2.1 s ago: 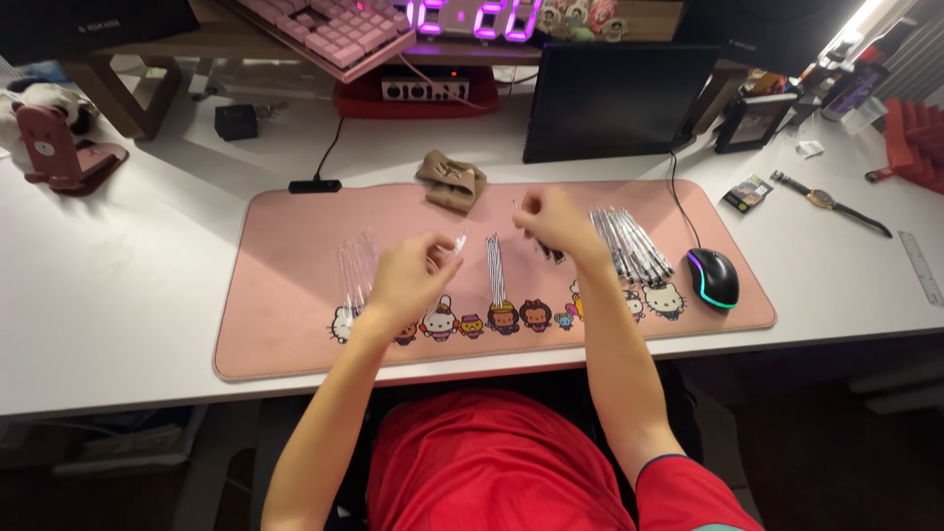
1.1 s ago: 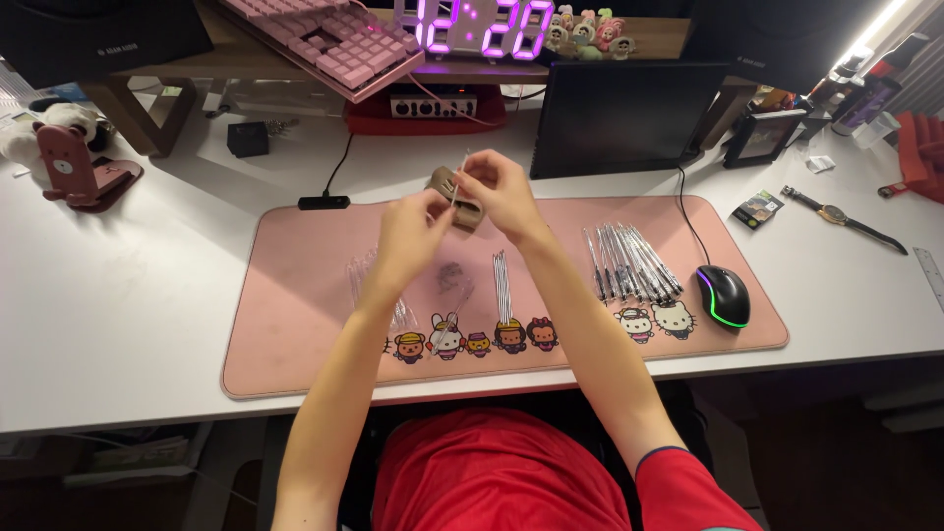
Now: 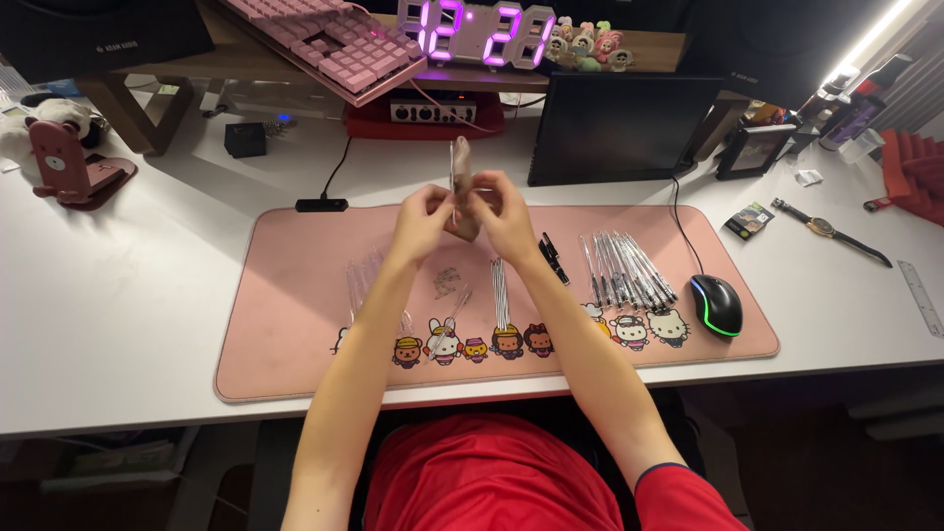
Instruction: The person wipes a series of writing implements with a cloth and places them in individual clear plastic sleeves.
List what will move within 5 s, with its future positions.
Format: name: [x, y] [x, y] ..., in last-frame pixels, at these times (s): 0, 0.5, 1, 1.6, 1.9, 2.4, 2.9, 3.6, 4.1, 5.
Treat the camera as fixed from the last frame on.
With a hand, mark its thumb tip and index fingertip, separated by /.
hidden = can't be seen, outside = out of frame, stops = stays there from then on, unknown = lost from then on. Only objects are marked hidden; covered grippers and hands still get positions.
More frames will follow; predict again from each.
brown cloth: [463, 189] [475, 193] [486, 200] [485, 199] [483, 202] [473, 207] [472, 205] [477, 199] stops
thin white pen refill: [453, 180] [474, 193] [477, 205] [471, 204] [460, 200] [448, 192] [413, 177] [477, 197] stops
left hand: [457, 200]/[461, 198] [478, 214]/[479, 211] [477, 214]/[480, 215] [475, 208]/[471, 214] [463, 198]/[461, 202] [456, 188]/[452, 182] [427, 177]/[430, 175] [480, 213]/[475, 210] stops
right hand: [470, 194]/[472, 178] [470, 190]/[471, 193] [485, 185]/[485, 194] [490, 179]/[488, 189] [488, 179]/[486, 186] [483, 186]/[481, 189] [480, 185]/[479, 188] [474, 192]/[473, 194] stops

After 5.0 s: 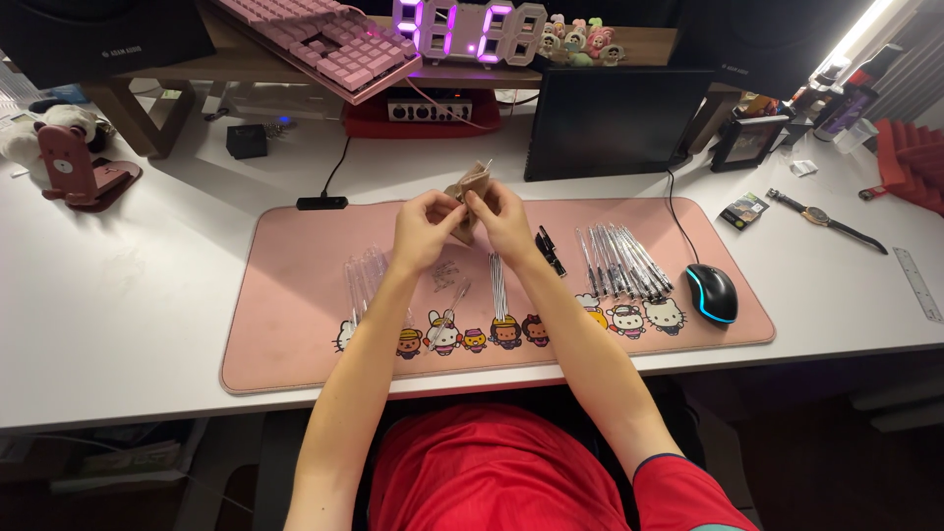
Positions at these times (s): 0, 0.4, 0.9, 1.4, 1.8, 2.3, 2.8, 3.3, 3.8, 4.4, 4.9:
thin white pen refill: [472, 193] [471, 200] [476, 193] [468, 190] [470, 198] [475, 193] [467, 191] [472, 199] [446, 186] [424, 188] [460, 192]
left hand: [467, 209]/[464, 203] [470, 210]/[469, 205] [464, 209]/[463, 204] [462, 205]/[459, 200] [468, 209]/[466, 203] [461, 210]/[461, 204] [461, 208]/[459, 202] [466, 211]/[464, 206] [447, 190]/[441, 180] [427, 179]/[432, 184] [464, 197]/[458, 202]
right hand: [465, 191]/[467, 192] [482, 182]/[481, 188] [504, 168]/[500, 172] [456, 194]/[459, 198] [481, 182]/[479, 187] [500, 169]/[495, 173] [457, 194]/[461, 200] [490, 176]/[487, 179] [486, 179]/[483, 176] [476, 184]/[472, 182] [465, 194]/[463, 190]

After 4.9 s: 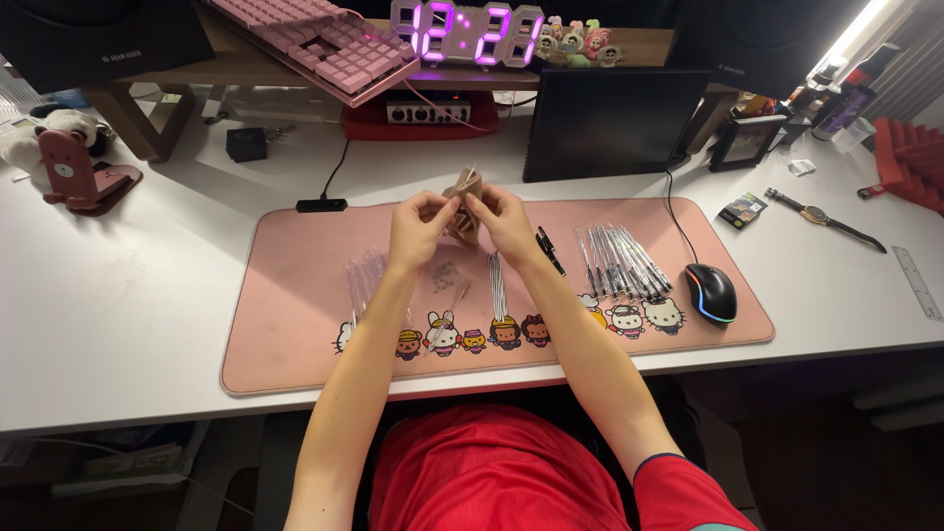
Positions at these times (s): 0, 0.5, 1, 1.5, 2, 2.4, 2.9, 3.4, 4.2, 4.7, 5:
thin white pen refill: [459, 193] [463, 201] [459, 188] [434, 176] [462, 204] [505, 185] [509, 184] [516, 178] [516, 183] [507, 187] [503, 189]
clear plastic pen barrel: [451, 311] [451, 311] [451, 311] [451, 311] [451, 311] [451, 311] [451, 311] [453, 245] [448, 252] stops
left hand: [463, 198]/[457, 203] [468, 207]/[461, 209] [455, 200]/[452, 201] [433, 186]/[432, 189] [466, 207]/[464, 210] [479, 265]/[462, 264] [479, 300]/[458, 290] [467, 216]/[476, 223] [467, 217]/[478, 217] [470, 219]/[486, 223] [473, 220]/[487, 224]
right hand: [464, 196]/[461, 192] [466, 193]/[464, 194] [475, 162]/[473, 163] [460, 217]/[449, 202] [464, 213]/[453, 201] [501, 185]/[499, 176] [505, 182]/[504, 175] [516, 180]/[522, 155] [525, 177]/[544, 150] [517, 177]/[535, 149] [517, 178]/[534, 150]

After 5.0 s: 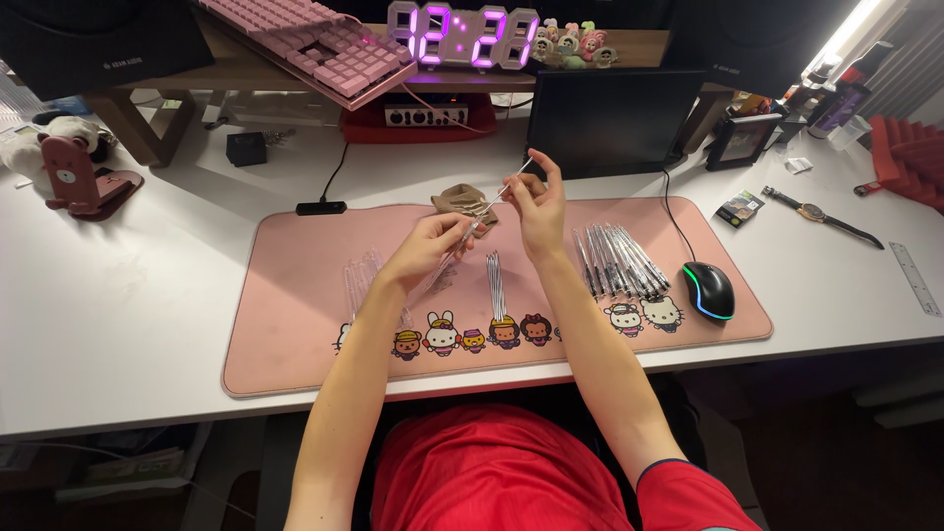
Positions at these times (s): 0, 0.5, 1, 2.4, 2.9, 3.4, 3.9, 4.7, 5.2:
brown cloth: [465, 205] [465, 205] [465, 205] [465, 205] [465, 205] [465, 205] [465, 205] [465, 205] [443, 204]
thin white pen refill: [501, 190] [473, 217] [455, 234] [446, 236] [445, 235] hidden hidden [449, 306] [449, 306]
clear plastic pen barrel: [448, 255] [446, 251] [447, 247] [443, 242] [442, 243] [454, 271] [464, 296] [447, 309] [447, 309]
black pen part: hidden hidden hidden hidden hidden hidden [548, 231] [452, 167] [427, 181]
left hand: [472, 222]/[486, 225] [465, 218]/[478, 220] [461, 212]/[473, 214] [455, 206]/[466, 208] [454, 206]/[465, 206] [465, 255]/[464, 250] [468, 291]/[462, 290] [463, 191]/[459, 191] [426, 201]/[429, 204]
right hand: [515, 179]/[532, 151] [488, 190]/[495, 177] [470, 201]/[465, 197] [459, 214]/[455, 192] [465, 208]/[457, 191] [554, 233]/[557, 234] [547, 236]/[561, 237] [456, 175]/[449, 178] [447, 210]/[449, 206]

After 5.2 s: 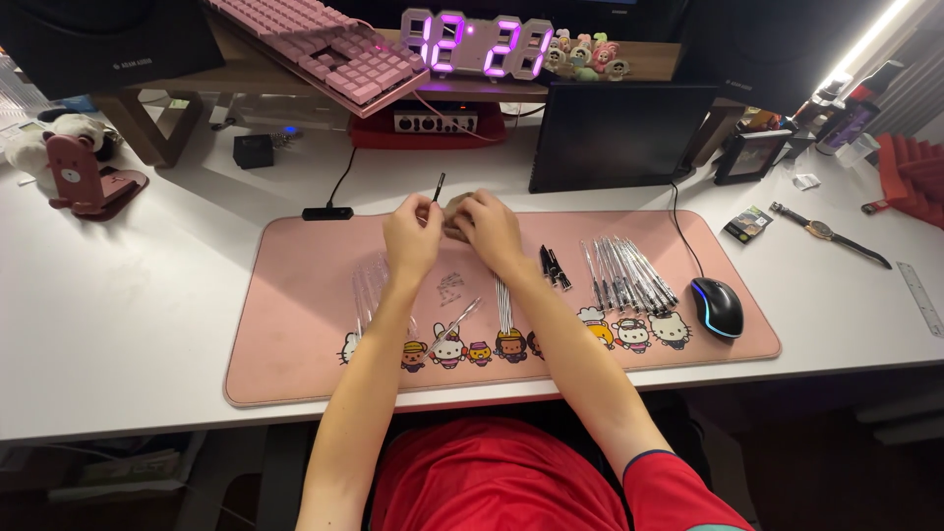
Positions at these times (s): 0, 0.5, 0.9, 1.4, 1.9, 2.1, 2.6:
black pen part: [438, 189] [456, 189] [466, 194] [462, 209] [463, 209] [461, 209] [451, 203]
left hand: [436, 208]/[439, 212] [448, 205]/[459, 208] [462, 213]/[463, 213] [465, 215]/[465, 218] [461, 210]/[463, 210] [459, 208]/[461, 209] [451, 204]/[453, 204]
right hand: [456, 218]/[459, 214] [471, 194]/[468, 185] [472, 197]/[467, 194] [466, 199]/[464, 197] [469, 194]/[468, 200] [473, 189]/[469, 194] [460, 204]/[466, 204]

